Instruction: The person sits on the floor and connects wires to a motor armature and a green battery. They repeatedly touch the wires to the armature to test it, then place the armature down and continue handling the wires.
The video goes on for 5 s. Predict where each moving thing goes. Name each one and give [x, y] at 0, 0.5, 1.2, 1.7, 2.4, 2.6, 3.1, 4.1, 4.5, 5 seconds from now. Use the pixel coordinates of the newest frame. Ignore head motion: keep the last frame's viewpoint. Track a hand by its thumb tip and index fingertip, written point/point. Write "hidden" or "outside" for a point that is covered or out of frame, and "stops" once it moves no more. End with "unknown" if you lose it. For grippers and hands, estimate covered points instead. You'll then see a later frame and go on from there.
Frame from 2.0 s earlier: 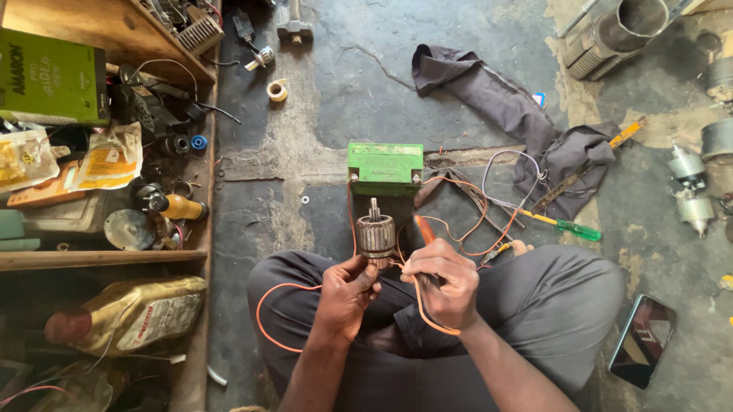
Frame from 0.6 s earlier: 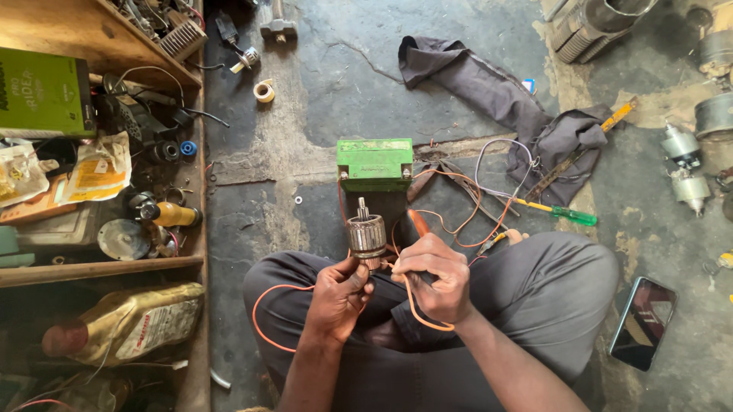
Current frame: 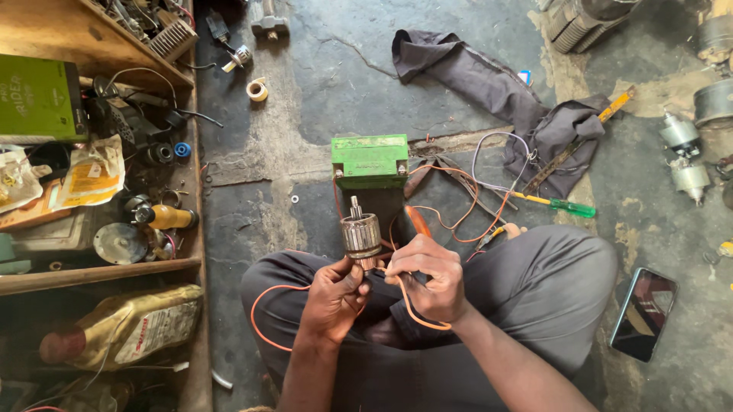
motor armature: [361, 236] [361, 236] [361, 236] [360, 236] [363, 189] [370, 169] stops
long light-orange wire: [413, 315] [415, 313] [413, 313] [412, 314] [430, 284] [432, 236] [430, 222] [426, 223] stops
red-orange battery lead: [252, 315] [254, 313] [254, 312] [253, 313] [276, 317] [357, 302] [362, 285] [361, 279] stops
left hand: [359, 266]/[368, 258] [358, 269]/[368, 259] [358, 267]/[368, 259] [357, 268]/[367, 259] [361, 216]/[374, 209] [367, 192]/[378, 187] stops
right hand: [391, 271]/[394, 269] [394, 269]/[397, 267] [391, 269]/[393, 266] [388, 270]/[392, 267] [412, 222]/[413, 220] [396, 168]/[400, 160] [388, 171]/[386, 166] [383, 176]/[384, 170] stops

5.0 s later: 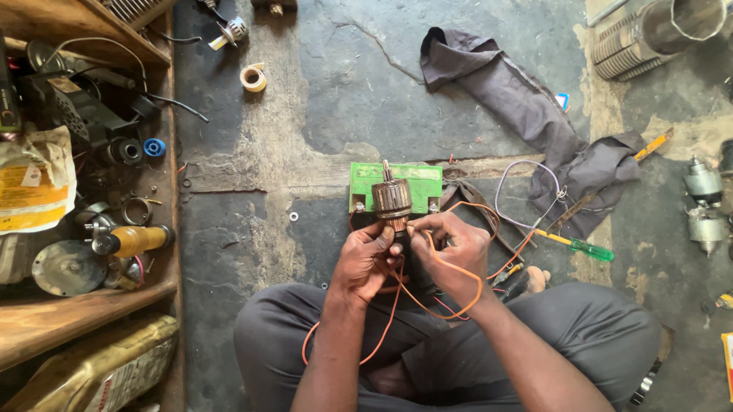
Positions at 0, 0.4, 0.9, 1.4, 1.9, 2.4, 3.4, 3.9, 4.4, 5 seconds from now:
motor armature: [392, 200] [393, 199] [393, 200] [392, 199] [392, 200] [394, 194] [439, 184] [413, 194] [409, 194] [424, 196]
long light-orange wire: [472, 304] [471, 304] [472, 305] [473, 310] [475, 311] [469, 297] [408, 305] [412, 306] [413, 307] [426, 324]
red-orange battery lead: [378, 346] [378, 346] [378, 346] [378, 346] [378, 346] [380, 349] [340, 336] [342, 333] [343, 338] [369, 308]
left hand: [389, 229]/[398, 224] [390, 229]/[399, 225] [391, 229]/[400, 225] [390, 228]/[402, 223] [390, 227]/[402, 221] [381, 239]/[393, 228] [337, 231]/[333, 223] [338, 231]/[331, 221] [342, 233]/[336, 226] [403, 387]/[395, 376]
right hand: [416, 233]/[419, 222] [415, 235]/[419, 223] [416, 236]/[420, 224] [417, 243]/[422, 233] [420, 243]/[422, 234] [486, 218]/[476, 194] [437, 184]/[452, 165] [395, 210]/[435, 185] [387, 212]/[423, 172] [405, 207]/[424, 180]

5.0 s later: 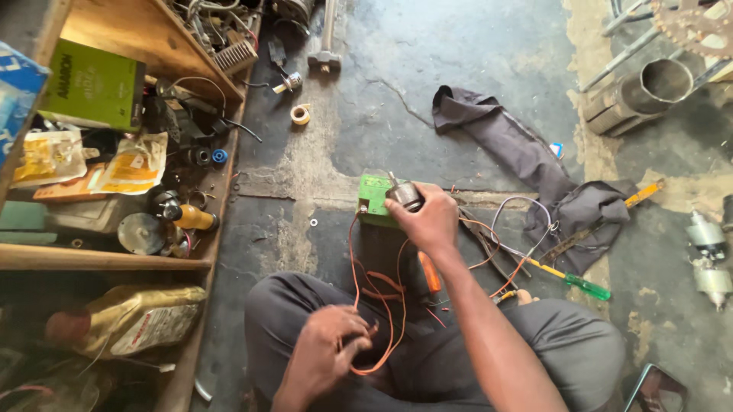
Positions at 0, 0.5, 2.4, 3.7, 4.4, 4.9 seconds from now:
motor armature: [405, 196] [461, 189] [500, 265] [307, 230] stops
long light-orange wire: [402, 311] [422, 329] [358, 345] stops
red-orange battery lead: [359, 295] [369, 316] [376, 387] stops
left hand: [366, 343]/[362, 332] [414, 397]/[412, 388] [232, 402]/[215, 384] [325, 227]/[317, 217] [329, 229]/[321, 220] [329, 233]/[321, 223]
right hand: [389, 201]/[408, 185] [469, 185]/[456, 181] [503, 250]/[496, 243] [600, 377]/outside [654, 404]/outside [645, 398]/outside

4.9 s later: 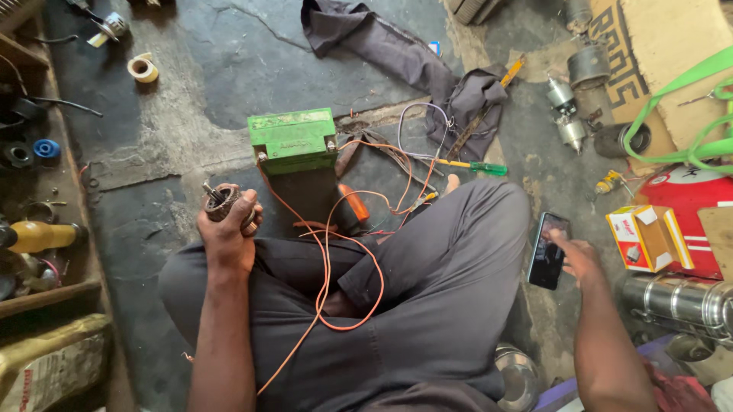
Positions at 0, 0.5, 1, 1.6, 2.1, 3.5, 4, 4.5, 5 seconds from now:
motor armature: [227, 204] [237, 202] [244, 198] [249, 196] [250, 194] [238, 203] [245, 202] [264, 200] [261, 211]
left hand: [250, 195]/[235, 189] [252, 194]/[237, 188] [254, 191]/[242, 184] [258, 188]/[244, 182] [259, 189]/[244, 182] [254, 195]/[242, 191] [265, 202]/[255, 188] [269, 210]/[263, 185] [255, 205]/[253, 210]
right hand: [550, 231]/[557, 242] [534, 249]/[580, 236] [576, 236]/[569, 240] [568, 234]/[566, 240] [557, 239]/[563, 243] [533, 246]/[566, 238] [531, 243]/[569, 234] [513, 180]/[517, 170] [380, 205]/[377, 182]

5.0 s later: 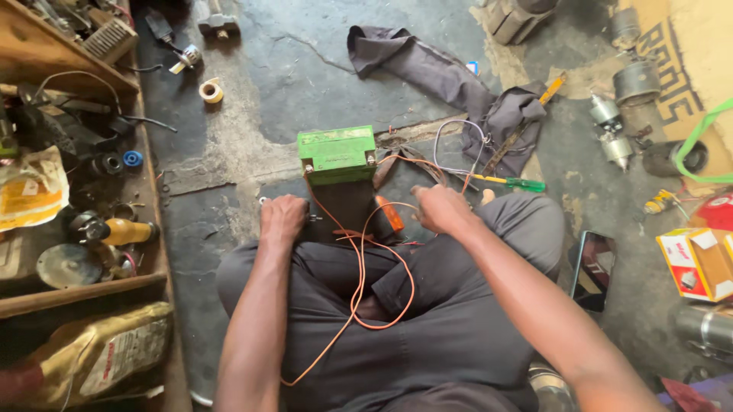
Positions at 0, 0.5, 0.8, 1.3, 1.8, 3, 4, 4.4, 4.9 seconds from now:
motor armature: [305, 215] [308, 211] [284, 246] stops
long light-orange wire: [361, 286] [362, 260] [379, 269] [427, 293] [435, 293] [428, 297] [445, 309] [453, 308] [447, 311]
orange and black indicator lamp with leads: [387, 215] [387, 215] [387, 215] [387, 215] [387, 215] [385, 212] [384, 223] [382, 217] [366, 215]
left hand: [299, 209]/[298, 213] [298, 198]/[297, 197] [359, 307]/[353, 278] outside/[320, 342] [350, 385]/[342, 335] [402, 386]/[399, 403] [421, 392]/[417, 402] [419, 383]/[419, 393] [390, 358]/[396, 372]
right hand: [418, 216]/[416, 193] [433, 187]/[425, 185] [469, 179]/[466, 183] [467, 213]/[467, 211] [485, 188]/[480, 173] [437, 177]/[421, 166] [430, 228]/[429, 223] [426, 231]/[423, 228] [402, 253]/[381, 236]

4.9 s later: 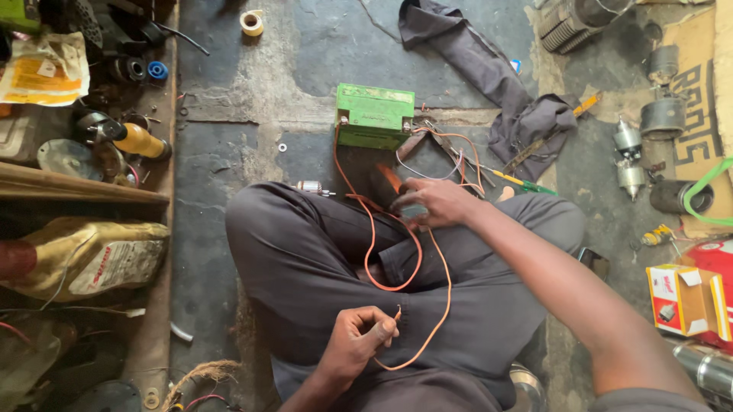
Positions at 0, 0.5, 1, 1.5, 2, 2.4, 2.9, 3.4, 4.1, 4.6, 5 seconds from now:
long light-orange wire: [449, 292] [445, 285] [460, 280] [468, 268] [457, 273] [455, 288] [459, 321] [432, 315] [414, 287] [419, 284] [417, 282]
orange and black indicator lamp with leads: [388, 183] [403, 180] [405, 174] [423, 176] [414, 183] [404, 197] [416, 196] [411, 195] [420, 202] [422, 195] [422, 196]
left hand: [392, 321]/[393, 336] [390, 302]/[391, 316] [410, 204]/[417, 215] [416, 207]/[425, 218] [423, 215]/[431, 219] [421, 229]/[430, 237] [367, 352]/[376, 334] [347, 325]/[348, 305] [392, 227]/[395, 220] [398, 230]/[403, 222] [399, 219]/[404, 216]
right hand: [415, 229]/[398, 208] [427, 174]/[407, 163] [417, 176]/[407, 164] [427, 172]/[423, 174] [423, 185]/[421, 175] [425, 210]/[417, 203] [433, 233]/[411, 218] [428, 236]/[419, 211] [416, 245]/[414, 244] [431, 230]/[428, 221] [429, 232]/[432, 226]

